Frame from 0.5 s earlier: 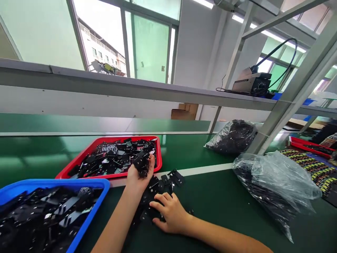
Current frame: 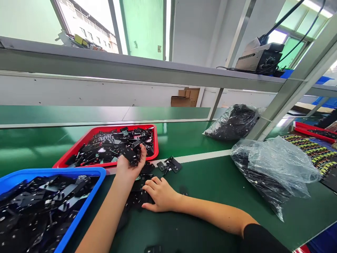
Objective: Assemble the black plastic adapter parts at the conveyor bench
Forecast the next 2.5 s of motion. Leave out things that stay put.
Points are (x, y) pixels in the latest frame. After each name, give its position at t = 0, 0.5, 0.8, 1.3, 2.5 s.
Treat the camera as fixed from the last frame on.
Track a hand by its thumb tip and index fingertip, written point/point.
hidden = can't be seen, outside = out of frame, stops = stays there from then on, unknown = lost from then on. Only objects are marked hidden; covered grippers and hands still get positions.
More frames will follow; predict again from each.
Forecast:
handful of black adapter plates: (133, 154) (133, 156) (151, 164) (158, 161) (178, 179)
left hand: (134, 150)/(136, 143) (130, 154)/(134, 146) (143, 159)/(148, 151) (156, 160)/(160, 155) (174, 170)/(178, 172)
right hand: (142, 208)/(143, 188) (154, 189)/(150, 187) (156, 179)/(155, 178) (158, 157)/(157, 155) (180, 180)/(177, 171)

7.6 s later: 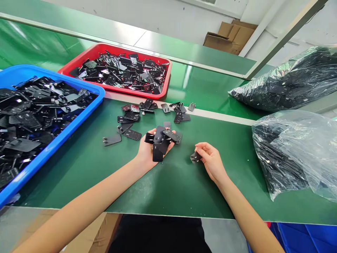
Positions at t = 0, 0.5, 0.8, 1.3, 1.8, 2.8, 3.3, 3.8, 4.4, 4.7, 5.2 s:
handful of black adapter plates: (162, 141) (163, 142) (163, 143) (163, 143) (163, 143) (164, 142) (164, 142) (163, 143) (159, 150) stops
black adapter plate with prongs: (196, 157) (188, 181) (186, 192) (182, 186) (201, 142) (204, 141) (204, 141) (201, 146) (144, 99) hidden hidden
left hand: (159, 131)/(167, 128) (160, 131)/(168, 129) (159, 131)/(168, 129) (159, 131)/(168, 129) (159, 130)/(168, 128) (161, 131)/(169, 129) (161, 131)/(169, 129) (159, 131)/(168, 130) (152, 134)/(163, 135) (151, 135)/(161, 136) unknown
right hand: (197, 148)/(195, 147) (198, 166)/(189, 154) (194, 187)/(174, 187) (188, 188)/(177, 172) (201, 149)/(200, 152) (206, 144)/(200, 141) (207, 145)/(200, 141) (202, 148)/(200, 154) (139, 97)/(149, 103) (114, 79)/(117, 86) (156, 142)/(151, 131)

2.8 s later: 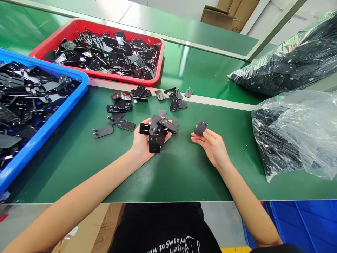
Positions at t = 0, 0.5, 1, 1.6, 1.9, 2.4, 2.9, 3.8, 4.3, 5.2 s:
handful of black adapter plates: (157, 131) (158, 131) (157, 133) (153, 140) (153, 140) (154, 139) stops
black adapter plate with prongs: (201, 129) (200, 129) (197, 134) (131, 84) hidden hidden hidden hidden hidden hidden
black adapter plate with prongs: hidden hidden hidden hidden hidden hidden (164, 125) (175, 106) (174, 108) hidden
left hand: (153, 119)/(163, 117) (153, 119)/(163, 117) (152, 121)/(162, 119) (144, 124)/(157, 125) (143, 125)/(155, 126) unknown
right hand: (203, 132)/(197, 128) (203, 132)/(197, 129) (198, 136)/(197, 142) (124, 81)/(138, 88) (93, 60)/(98, 69) (149, 132)/(143, 120) (166, 121)/(165, 123) (184, 105)/(176, 97) (181, 108)/(174, 98) (153, 126)/(145, 117)

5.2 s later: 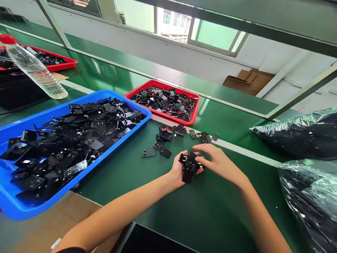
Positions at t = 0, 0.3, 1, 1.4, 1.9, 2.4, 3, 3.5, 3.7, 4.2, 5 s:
black adapter plate with prongs: hidden (196, 157) (213, 144) (216, 141) (213, 143) hidden hidden hidden hidden hidden hidden
black adapter plate with prongs: hidden hidden hidden hidden hidden hidden (198, 158) (209, 152) (208, 151) (234, 136) (216, 145)
right hand: (198, 158)/(192, 150) (200, 153)/(201, 154) (215, 145)/(214, 143) (218, 145)/(217, 139) (215, 148)/(214, 140) (194, 121)/(191, 114) (199, 162)/(200, 162) (207, 152)/(208, 156) (212, 153)/(215, 162) (230, 140)/(227, 136) (220, 143)/(210, 143)

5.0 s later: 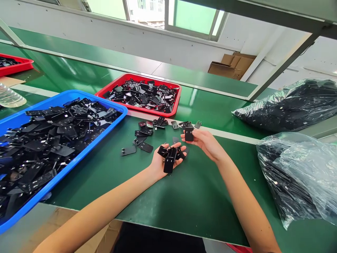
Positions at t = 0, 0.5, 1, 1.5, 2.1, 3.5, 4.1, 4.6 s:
black adapter plate with prongs: hidden hidden hidden hidden hidden hidden (176, 147) (179, 140)
left hand: (171, 145)/(179, 143) (171, 147)/(180, 145) (170, 147)/(177, 148) (170, 147)/(177, 148) (171, 147)/(177, 147) (170, 148)/(174, 151) (171, 148)/(176, 150) (171, 147)/(181, 145)
right hand: (192, 131)/(184, 133) (182, 140)/(177, 137) (180, 147)/(175, 144) (180, 146)/(176, 147) (182, 142)/(178, 143) (177, 146)/(174, 148) (175, 146)/(175, 149) (183, 137)/(177, 140)

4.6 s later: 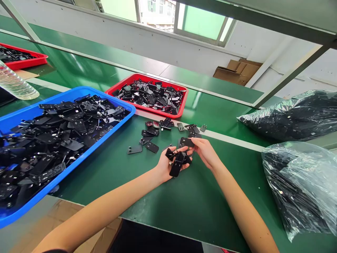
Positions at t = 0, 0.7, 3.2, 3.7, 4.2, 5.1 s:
handful of black adapter plates: (178, 162) (177, 159) hidden (171, 160) (172, 158) (172, 162)
black adapter plate with prongs: (186, 142) (195, 137) hidden (179, 124) (204, 120) (185, 153)
right hand: (191, 138)/(184, 141) (198, 139)/(197, 132) unknown

